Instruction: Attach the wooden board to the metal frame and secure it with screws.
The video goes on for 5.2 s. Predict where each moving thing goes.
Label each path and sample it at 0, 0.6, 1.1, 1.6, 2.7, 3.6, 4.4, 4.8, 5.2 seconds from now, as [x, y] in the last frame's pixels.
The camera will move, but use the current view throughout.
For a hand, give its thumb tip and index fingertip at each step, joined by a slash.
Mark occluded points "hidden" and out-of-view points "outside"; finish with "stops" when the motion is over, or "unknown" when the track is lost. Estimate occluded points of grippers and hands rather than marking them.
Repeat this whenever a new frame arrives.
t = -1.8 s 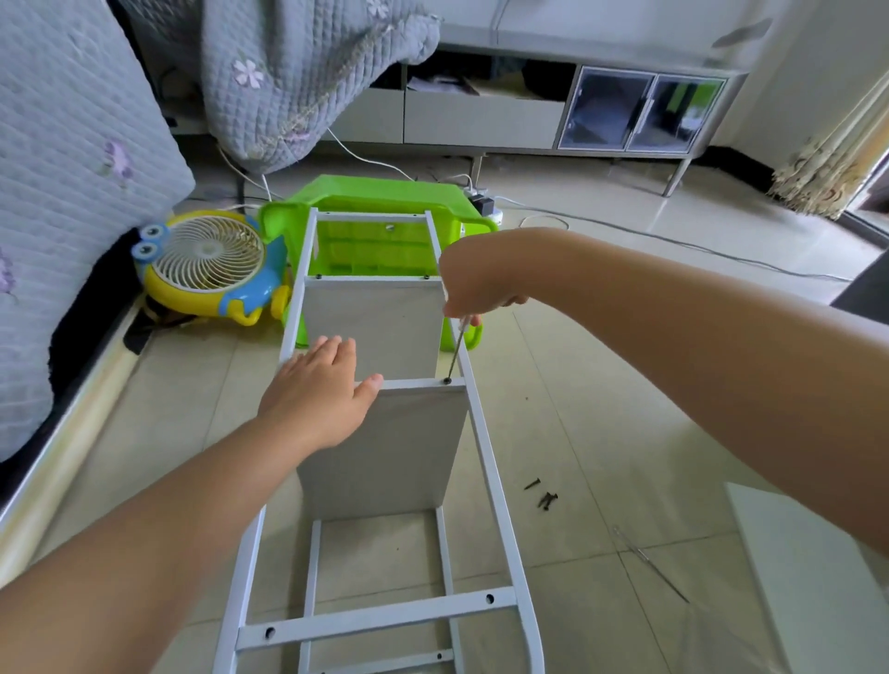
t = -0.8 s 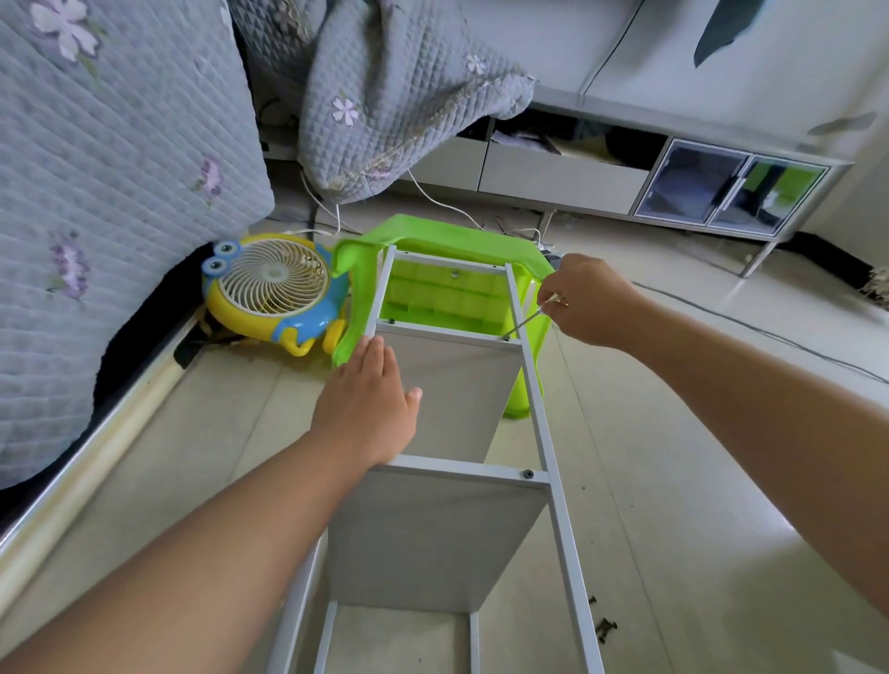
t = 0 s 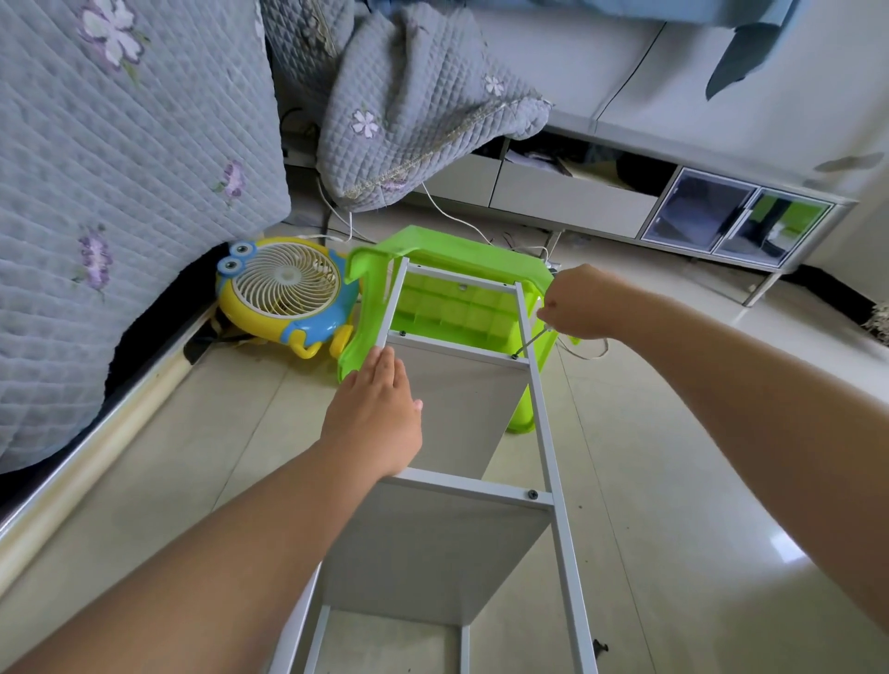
clear-handled screwdriver: [539, 333] [533, 316] [544, 329] [545, 333] [543, 335] [432, 302] [431, 308] [429, 304] [424, 311]
right hand: [547, 302]/[558, 321] [538, 300]/[555, 312] [555, 311]/[548, 314] [551, 315]/[535, 317] [554, 296]/[559, 296] [443, 281]/[441, 276] [445, 283]/[442, 281] [440, 278]/[435, 278] [430, 280]/[444, 290]

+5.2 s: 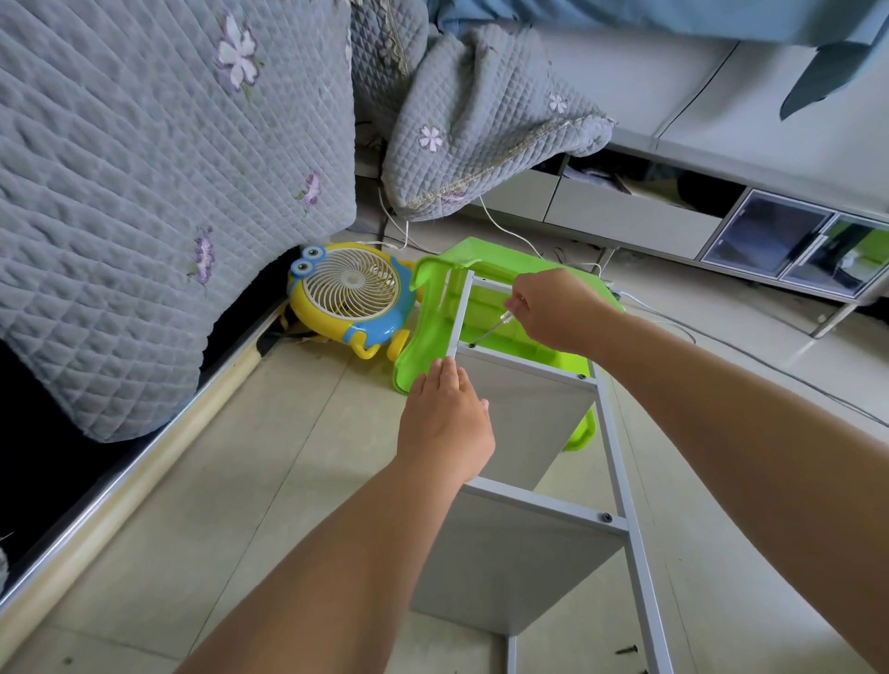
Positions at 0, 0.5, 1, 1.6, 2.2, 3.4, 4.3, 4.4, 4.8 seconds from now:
clear-handled screwdriver: [500, 322] [496, 315] [498, 315] [722, 572] outside stops
white wooden board: outside outside outside outside outside outside [858, 579] outside outside
left hand: [478, 389]/[454, 350] [478, 394]/[454, 355] [476, 400]/[453, 360] [635, 477]/[605, 425] [642, 540]/[623, 485] outside [761, 517]/[738, 519] [752, 522]/[738, 526] [774, 579]/[759, 586]
right hand: [509, 293]/[519, 304] [509, 280]/[524, 300] [500, 277]/[512, 294] [762, 595]/[735, 584] outside outside [850, 591]/[886, 590] [850, 540]/outside outside

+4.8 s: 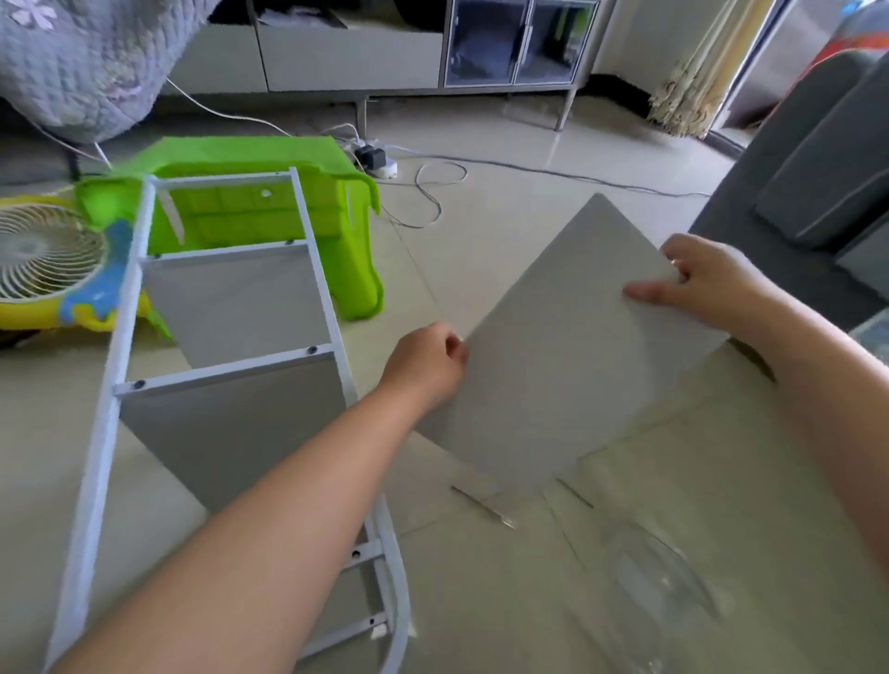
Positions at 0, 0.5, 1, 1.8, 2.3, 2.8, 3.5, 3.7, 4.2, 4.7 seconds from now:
white wooden board: [569, 347] [505, 575] outside outside hidden outside outside outside outside outside
left hand: [462, 337]/[459, 346] [392, 393]/[389, 373] [391, 481]/[372, 450] [268, 571]/[279, 549] [270, 569]/[276, 546] [267, 567]/[284, 543] [314, 640]/[297, 580] [285, 615]/[297, 566] [265, 605]/[273, 572] [272, 624]/[271, 587]
right hand: [615, 287]/[646, 281] [537, 451]/[581, 449] [493, 532]/[507, 519] [467, 565]/[499, 550] outside/[509, 663] [429, 613]/[434, 577] [431, 605]/[484, 588] [387, 598]/[432, 564] [409, 582]/[431, 588] [382, 598]/[398, 614]

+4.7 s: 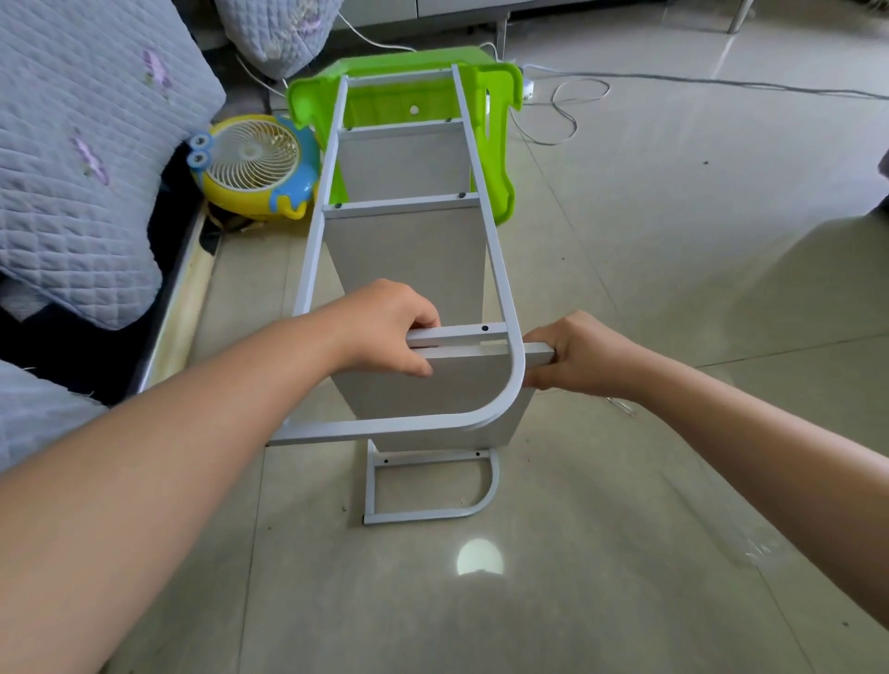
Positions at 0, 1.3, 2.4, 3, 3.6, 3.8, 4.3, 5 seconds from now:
white wooden board: [438, 393] [409, 405] [411, 401] [412, 405] [408, 406] [408, 393] stops
left hand: [434, 363]/[432, 346] [435, 368]/[414, 363] [435, 360]/[400, 358] [417, 363]/[401, 357] [307, 364]/[302, 367] [285, 347]/[288, 361] [290, 350]/[282, 356] [343, 332]/[335, 346]
right hand: [512, 378]/[528, 372] [482, 376]/[480, 373] [487, 374]/[475, 366] [534, 343]/[496, 318] [502, 340]/[508, 344] [497, 339]/[507, 334] [493, 348]/[505, 346] [500, 341]/[504, 342]

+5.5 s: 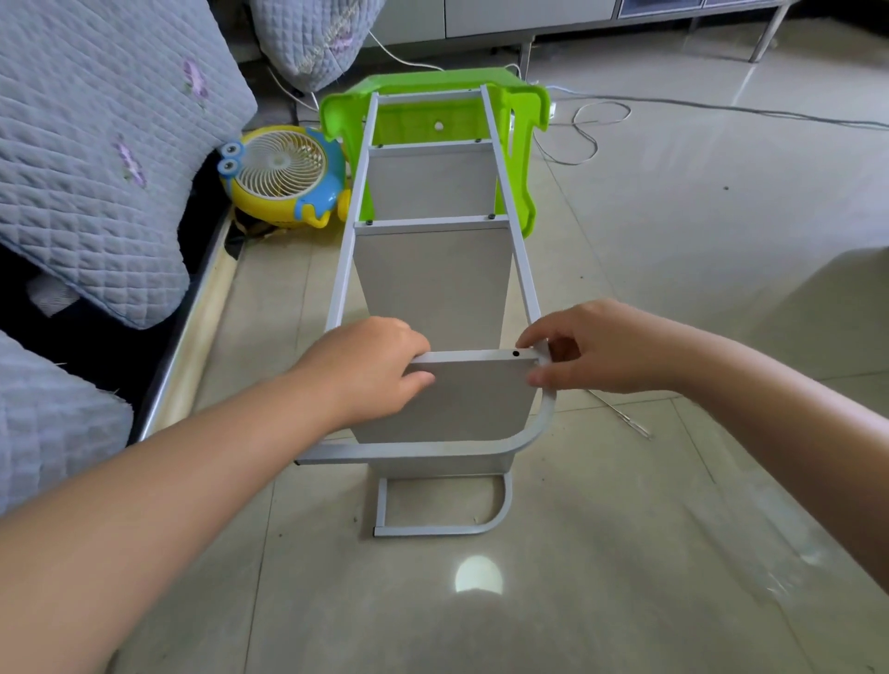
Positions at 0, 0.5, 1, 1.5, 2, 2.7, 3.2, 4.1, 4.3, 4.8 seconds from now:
white wooden board: [444, 413] [461, 421] [476, 416] [464, 414] [453, 415] [440, 417] [444, 416] [441, 422] stops
white metal shelf frame: [432, 225] [439, 226] [456, 226] [452, 227] [447, 227] [430, 227] [433, 225] [437, 234] stops
black screw: hidden hidden hidden hidden hidden [523, 282] [511, 334] [590, 405] [574, 403] [574, 406]
left hand: [435, 364]/[411, 369] [494, 360]/[477, 362] [520, 323]/[467, 362] [496, 316]/[461, 368] [496, 308]/[469, 362] [474, 309]/[453, 347] [491, 335]/[434, 371] [468, 387]/[453, 380] stops
right hand: [516, 371]/[504, 347] [673, 404]/[669, 416] [623, 395]/[619, 403] [605, 378]/[606, 376] [607, 360]/[602, 358] [542, 280]/[523, 277] [531, 316]/[508, 326] [573, 376]/[571, 402] [564, 369]/[555, 397] [561, 383]/[559, 408]

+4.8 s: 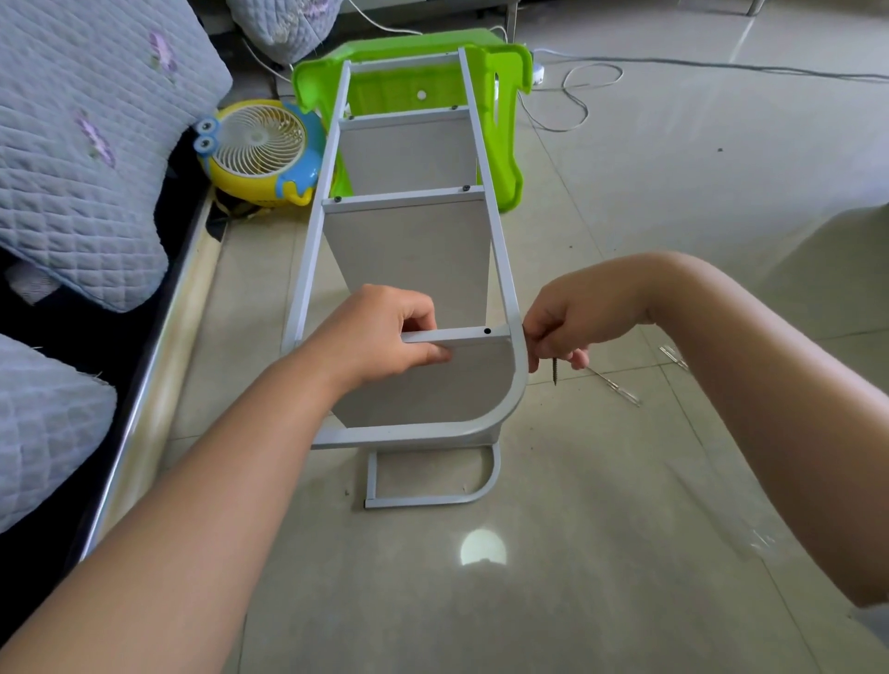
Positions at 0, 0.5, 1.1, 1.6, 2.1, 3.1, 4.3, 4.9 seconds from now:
clear-handled screwdriver: [613, 384] [613, 384] [613, 384] [613, 384] [613, 384] [618, 390] [508, 215] [494, 233]
white wooden board: [421, 392] [413, 396] [407, 400] [404, 395] [422, 395] [428, 388] [411, 366] [410, 369]
white metal shelf frame: [404, 199] [388, 203] [381, 207] [380, 203] [398, 201] [408, 204] [391, 177] [383, 175]
black screw: [554, 371] [486, 317] [485, 328] hidden hidden [479, 303] stops
left hand: [448, 354]/[429, 349] [446, 352]/[428, 344] [447, 349]/[427, 339] [447, 352]/[428, 342] [442, 353]/[422, 344] [431, 298]/[409, 342] [420, 266]/[404, 310] [412, 274]/[333, 235]
right hand: [537, 346]/[534, 372] [490, 298]/[477, 305] [488, 299]/[481, 316] [492, 310]/[487, 324] [466, 324]/[478, 319] [627, 425]/[628, 420] [513, 129]/[514, 172] [483, 162]/[488, 198]

